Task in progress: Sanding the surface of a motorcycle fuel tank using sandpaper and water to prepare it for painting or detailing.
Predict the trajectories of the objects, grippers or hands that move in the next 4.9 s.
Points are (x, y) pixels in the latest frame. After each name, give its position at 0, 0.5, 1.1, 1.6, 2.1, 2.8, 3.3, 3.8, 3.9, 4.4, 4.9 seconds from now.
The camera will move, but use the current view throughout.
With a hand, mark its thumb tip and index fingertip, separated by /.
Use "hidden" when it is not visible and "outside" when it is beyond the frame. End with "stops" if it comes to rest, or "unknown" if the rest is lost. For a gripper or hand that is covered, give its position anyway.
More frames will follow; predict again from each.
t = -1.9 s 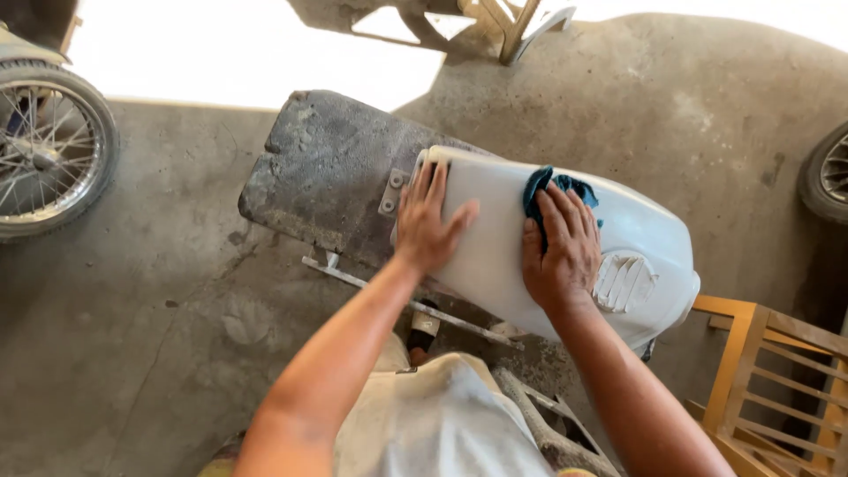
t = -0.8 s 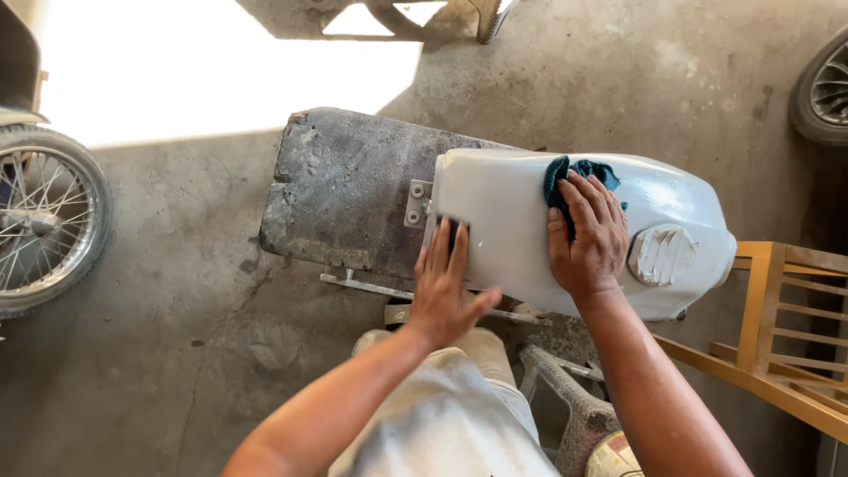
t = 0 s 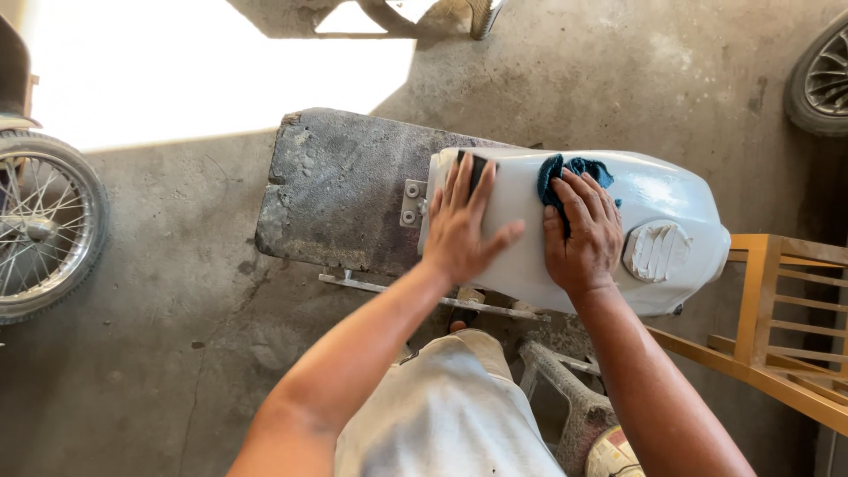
dark sandpaper piece: (473, 167) (445, 216) (436, 256) (459, 257) (468, 260) (526, 176) (609, 162) (646, 158) (665, 170) (680, 167) (668, 183)
teal cloth: (570, 176) (571, 175) (570, 174) (573, 171) (576, 172) (621, 157) (686, 177) (703, 173) (705, 176) (699, 172) (706, 173)
white motorcycle fuel tank: (572, 229) (574, 231) (573, 229) (567, 226) (571, 227) (579, 235) (580, 223) (584, 223) (583, 226) (580, 221) (595, 222)
left hand: (523, 227)/(489, 159) (483, 278)/(448, 216) (476, 322)/(445, 256) (494, 327)/(479, 260) (501, 317)/(485, 255) (586, 223)/(529, 158) (680, 227)/(619, 159) (717, 225)/(651, 161) (731, 232)/(669, 173) (727, 229)/(666, 171) (669, 162)/(657, 166)
right hand: (551, 208)/(556, 179) (552, 205)/(557, 177) (550, 206)/(556, 179) (557, 199)/(564, 176) (559, 198)/(562, 176) (630, 180)/(625, 153) (695, 193)/(691, 175) (716, 189)/(711, 175) (720, 188)/(715, 174) (713, 186)/(709, 173) (719, 188)/(717, 175)

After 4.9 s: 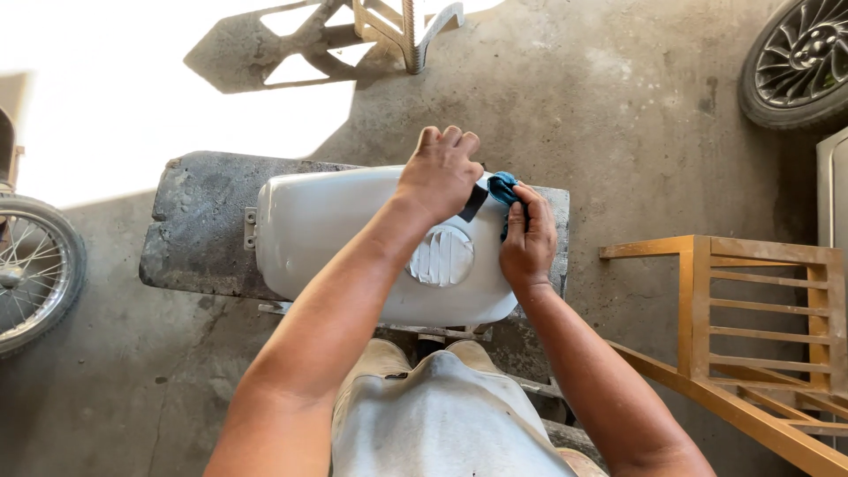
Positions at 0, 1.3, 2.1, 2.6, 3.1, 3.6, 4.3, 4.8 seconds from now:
dark sandpaper piece: (473, 201) hidden (360, 181) (264, 235) (274, 208) (289, 211) (354, 208) (305, 197)
teal cloth: (504, 189) (534, 195) (509, 191) (373, 168) (378, 294) (398, 300) (417, 297) (419, 299)
white motorcycle fuel tank: (392, 245) (393, 244) (401, 244) (405, 242) (380, 251) (369, 249) (390, 243) (397, 242)
left hand: (464, 181)/(463, 185) (497, 220)/(493, 222) (348, 190)/(360, 194) (259, 243)/(260, 235) (273, 229)/(275, 217) (288, 232)/(290, 224) (347, 226)/(351, 216) (322, 214)/(320, 205)
right hand: (517, 204)/(516, 190) (549, 203)/(543, 189) (527, 201)/(526, 188) (341, 202)/(345, 165) (388, 330)/(368, 306) (403, 325)/(394, 305) (440, 329)/(418, 303) (445, 325)/(419, 306)

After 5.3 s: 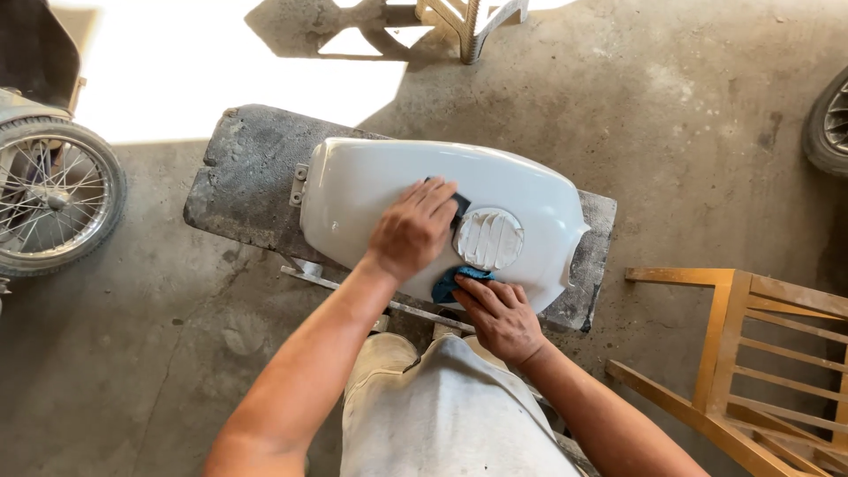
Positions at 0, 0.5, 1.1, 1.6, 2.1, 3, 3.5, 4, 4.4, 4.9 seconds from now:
dark sandpaper piece: (454, 203) (418, 247) (438, 209) (414, 208) (409, 203) (406, 207) (424, 185) (420, 179) (439, 175) (416, 193)
teal cloth: (457, 282) (459, 284) (438, 275) (420, 264) (418, 264) (414, 265) (410, 264) (405, 256) stops
white motorcycle fuel tank: (443, 223) (446, 225) (424, 210) (410, 205) stops
left hand: (445, 220)/(448, 206) (408, 233)/(416, 222) (445, 202)/(449, 191) (428, 200)/(437, 194) (402, 232)/(419, 200) (393, 238)/(421, 199) (398, 207)/(414, 197) (407, 211)/(430, 204) (420, 202)/(449, 196) (404, 213)/(431, 205)
right hand: (477, 311)/(455, 289) (476, 313)/(457, 290) (441, 297)/(437, 281) (422, 288)/(420, 265) (415, 289)/(416, 261) (413, 289)/(413, 264) (410, 291)/(411, 265) (407, 279)/(405, 252) stops

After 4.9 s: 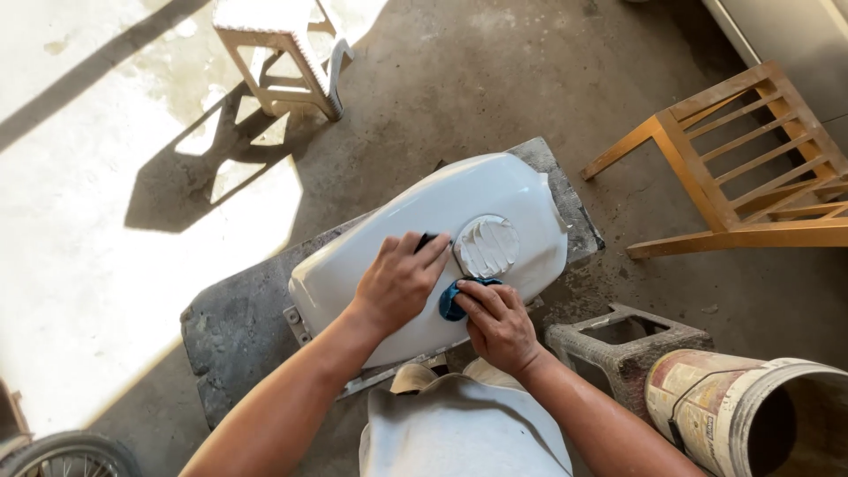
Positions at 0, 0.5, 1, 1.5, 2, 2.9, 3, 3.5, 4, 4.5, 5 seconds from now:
dark sandpaper piece: (428, 242) (432, 228) (356, 282) (256, 342) (272, 358) (386, 304) (466, 293) (467, 256) (482, 268) (465, 264) (468, 265)
teal cloth: (458, 298) (456, 297) (486, 218) (413, 318) (399, 315) (530, 283) (535, 284) (531, 275) (534, 275) (564, 229) (521, 200)
white motorcycle fuel tank: (432, 258) (426, 260) (437, 277) (437, 277) (437, 277) (452, 277) (456, 280) (463, 269) (467, 267) (474, 263) (470, 256)
left hand: (431, 265)/(446, 243) (434, 257)/(449, 234) (360, 310)/(371, 281) (257, 345)/(251, 326) (276, 366)/(268, 349) (401, 323)/(392, 306) (461, 309)/(457, 288) (470, 276)/(465, 254) (486, 287)/(474, 267) (463, 266)/(453, 266) (485, 265)/(470, 266)
right hand: (472, 315)/(456, 293) (472, 314)/(458, 293) (483, 205)/(490, 175) (359, 366)/(333, 342) (340, 354)/(320, 330) (564, 296)/(537, 287) (567, 294)/(544, 286) (565, 290)/(543, 278) (566, 289)/(545, 275) (576, 210)/(564, 199) (534, 187)/(521, 177)

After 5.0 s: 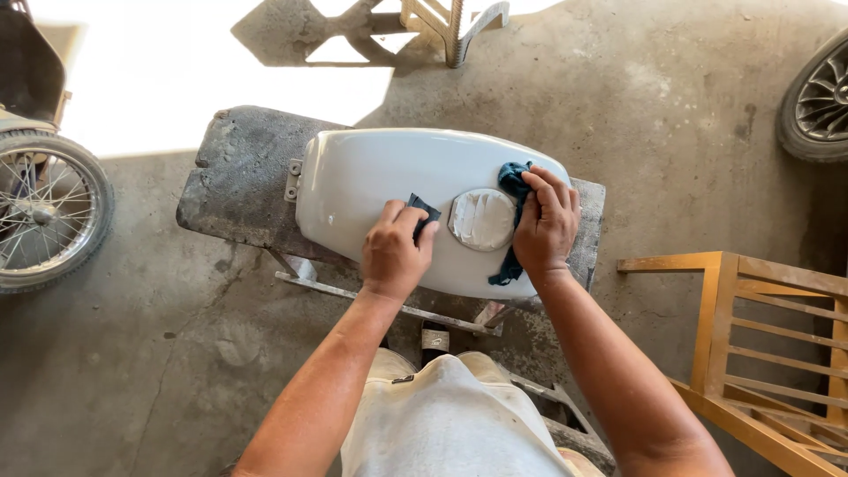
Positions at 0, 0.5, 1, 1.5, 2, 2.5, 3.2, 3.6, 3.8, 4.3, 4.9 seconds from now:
dark sandpaper piece: (423, 216) (438, 182) (432, 224) (438, 204) (447, 177) (444, 175) (401, 177) (380, 190) (445, 237) (400, 205) (393, 183)
left hand: (437, 227)/(424, 219) (450, 196)/(439, 201) (444, 225)/(435, 229) (450, 213)/(438, 218) (454, 184)/(443, 190) (451, 189)/(441, 196) (415, 177)/(405, 186) (395, 195)/(390, 207) (452, 243)/(446, 249) (406, 201)/(399, 219) (402, 186)/(399, 202)

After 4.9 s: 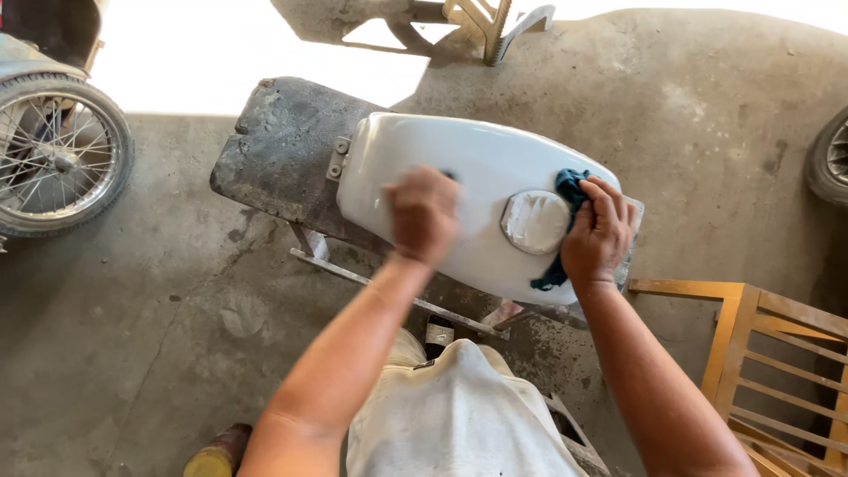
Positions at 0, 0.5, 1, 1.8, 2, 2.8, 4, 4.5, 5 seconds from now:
dark sandpaper piece: (448, 178) (332, 211) (262, 202) (299, 173) (346, 147) (339, 168) (361, 121) (364, 135) (348, 170)
teal cloth: (570, 199) (469, 140) (403, 209) (399, 146) (426, 121) (414, 125) (409, 126) stops
white motorcycle fuel tank: (477, 207) (457, 209) (449, 202) (449, 202) (449, 199) (449, 196) stops
left hand: (457, 181)/(450, 197) (327, 193)/(321, 200) (257, 181)/(257, 189) (304, 176)/(291, 142) (342, 149)/(345, 135) (345, 191)/(344, 180) (353, 144)/(359, 139) (353, 148)/(358, 138) (341, 187)/(344, 177)
right hand: (585, 202)/(580, 187) (480, 145)/(476, 130) (407, 237)/(398, 208) (401, 175)/(405, 147) (415, 150)/(427, 129) (412, 151)/(421, 129) (410, 154)/(416, 131) stops

